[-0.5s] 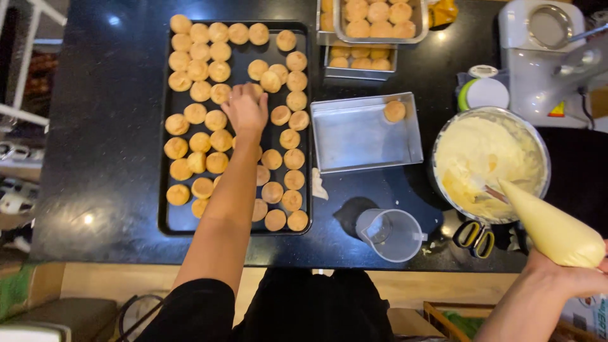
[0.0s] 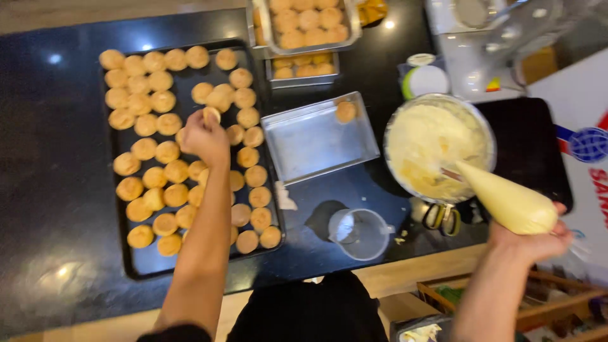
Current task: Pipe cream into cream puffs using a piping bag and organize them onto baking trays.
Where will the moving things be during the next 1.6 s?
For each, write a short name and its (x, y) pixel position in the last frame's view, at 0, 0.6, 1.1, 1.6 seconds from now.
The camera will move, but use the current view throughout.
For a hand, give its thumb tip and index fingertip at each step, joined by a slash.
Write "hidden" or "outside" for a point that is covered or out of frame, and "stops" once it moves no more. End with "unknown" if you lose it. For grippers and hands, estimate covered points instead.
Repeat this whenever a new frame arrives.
cream-filled piping bag: (510, 202) (501, 187) stops
golden cream puff: (211, 116) (443, 149) (450, 157) (451, 161)
left hand: (216, 116)/(209, 113) (434, 152)/(440, 133) (456, 167)/(446, 145) (456, 172)/(448, 151)
right hand: (569, 226)/(561, 216) (557, 200)/(551, 211) (576, 194)/(556, 203) (579, 187)/(557, 200)

